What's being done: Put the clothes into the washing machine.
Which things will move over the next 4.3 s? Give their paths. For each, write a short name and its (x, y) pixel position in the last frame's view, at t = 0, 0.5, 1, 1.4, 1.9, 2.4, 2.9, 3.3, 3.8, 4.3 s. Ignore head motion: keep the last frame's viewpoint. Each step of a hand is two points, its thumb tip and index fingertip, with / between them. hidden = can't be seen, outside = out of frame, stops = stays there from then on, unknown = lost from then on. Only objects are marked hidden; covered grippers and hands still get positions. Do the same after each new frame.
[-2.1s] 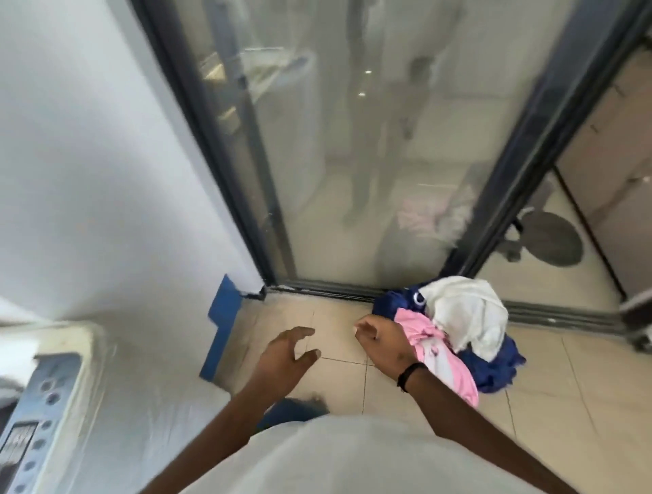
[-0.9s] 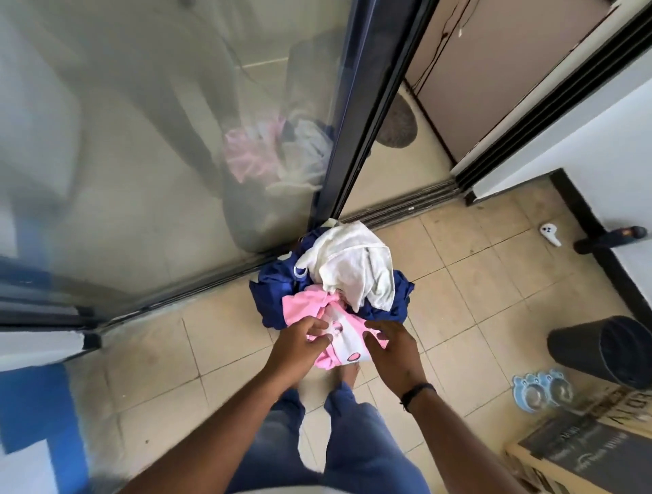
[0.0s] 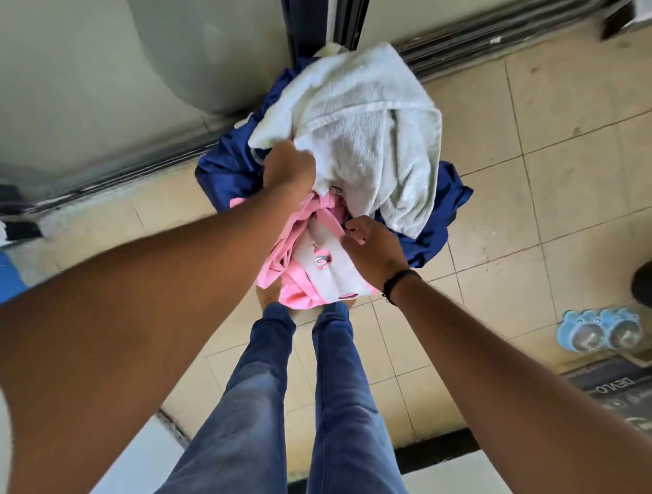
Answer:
white towel: (362, 132) (348, 134) (331, 189) (336, 200) (275, 186) (263, 197) (283, 207) (173, 432) hidden hidden
left hand: (296, 154)/(292, 158) (385, 228)/(370, 231) (330, 294)/(307, 300) (297, 278)/(262, 304) (137, 181)/(130, 208) (305, 244)/(304, 223) (231, 218)/(231, 163) unknown
right hand: (344, 236)/(346, 224) (385, 204)/(381, 138) (394, 164)/(395, 124) (405, 215)/(407, 182) (433, 183)/(443, 145) (286, 214)/(315, 238) (335, 243)/(352, 263) unknown

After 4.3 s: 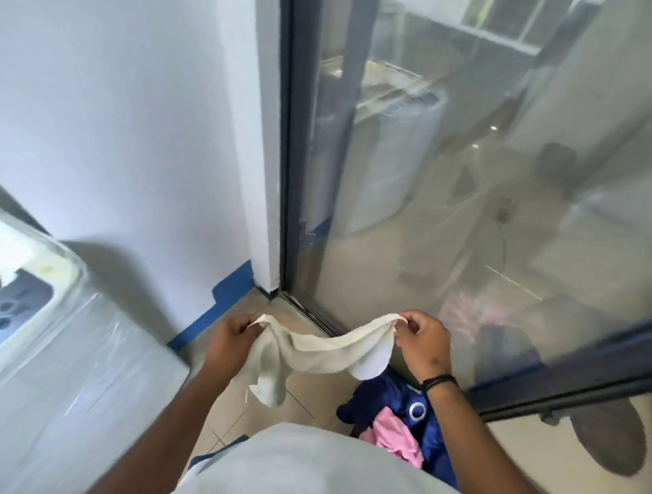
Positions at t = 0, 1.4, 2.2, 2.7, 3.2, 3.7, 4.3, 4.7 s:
white towel: (321, 353) outside outside outside outside outside outside outside
left hand: (263, 322)/(269, 326) outside outside outside outside outside outside outside
right hand: (400, 326)/(393, 325) outside outside outside outside (4, 362)/(0, 351) outside/(15, 371) outside

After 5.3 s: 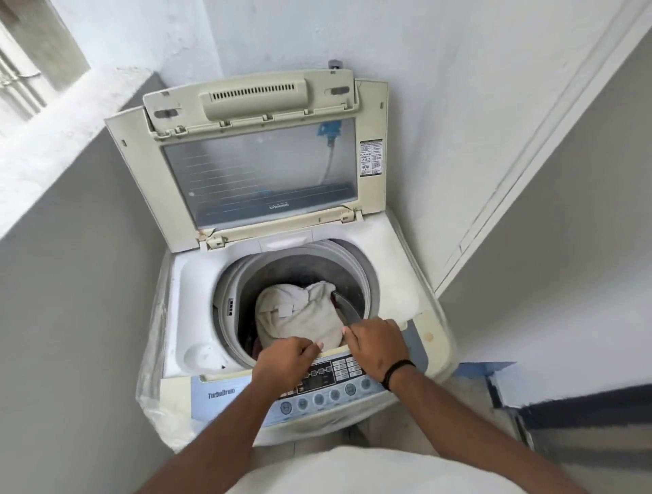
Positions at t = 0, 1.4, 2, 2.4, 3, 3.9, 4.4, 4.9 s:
left hand: (321, 340)/(300, 363) outside outside outside outside outside outside outside
right hand: (347, 325)/(356, 342) outside outside outside outside outside outside outside

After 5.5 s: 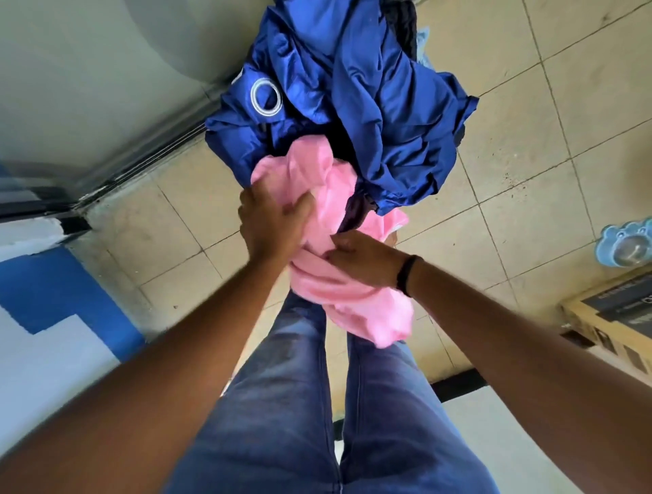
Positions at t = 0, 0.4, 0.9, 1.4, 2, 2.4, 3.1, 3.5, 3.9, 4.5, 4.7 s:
pink cloth with white band: (331, 239) (350, 271) (341, 281) (364, 433) outside outside outside outside hidden outside hidden
left hand: (309, 192)/(275, 181) (343, 208)/(339, 224) (430, 349)/(415, 372) outside/(293, 476) unknown
right hand: (326, 255)/(325, 269) (363, 270)/(368, 275) (343, 268)/(324, 276) outside (383, 430)/(373, 421) unknown

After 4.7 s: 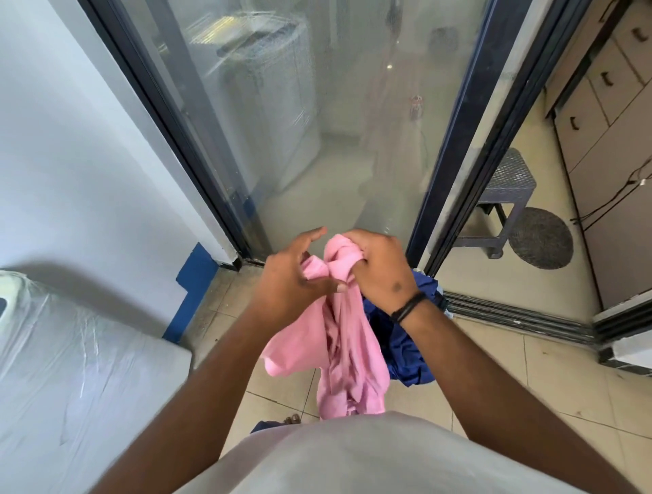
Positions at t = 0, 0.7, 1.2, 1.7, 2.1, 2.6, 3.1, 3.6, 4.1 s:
pink cloth with white band: (336, 331) (313, 315) (331, 332) (323, 332) (335, 333) (328, 333) (334, 335) (335, 334) (339, 326)
left hand: (347, 286)/(329, 237) (299, 243)/(285, 248) (345, 303)/(305, 247) (324, 283)/(329, 271) (335, 329)/(317, 293) (346, 293)/(333, 275) (353, 348)/(335, 255) (342, 317)/(335, 279) (333, 357)/(344, 306)
right hand: (353, 260)/(332, 255) (358, 318)/(356, 326) (323, 266)/(317, 257) (350, 328)/(354, 340) (343, 284)/(344, 296) (337, 348)/(336, 322) (337, 300)/(344, 310) (373, 309)/(356, 267) (371, 302)/(372, 292)

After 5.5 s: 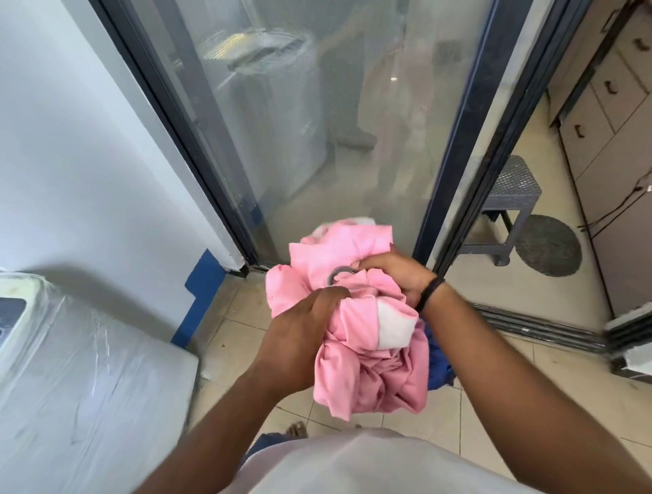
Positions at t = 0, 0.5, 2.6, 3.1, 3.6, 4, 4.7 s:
pink cloth with white band: (351, 321) (338, 318) (310, 273) (267, 330) (217, 345) (104, 358) outside
left hand: (352, 349)/(348, 295) (313, 286)/(310, 248) (277, 261)/(264, 246) unknown
right hand: (353, 271)/(347, 263) (331, 284)/(327, 277) (347, 287)/(341, 257) (318, 324)/(301, 297) (264, 340)/(254, 318) (125, 364)/(126, 334) outside

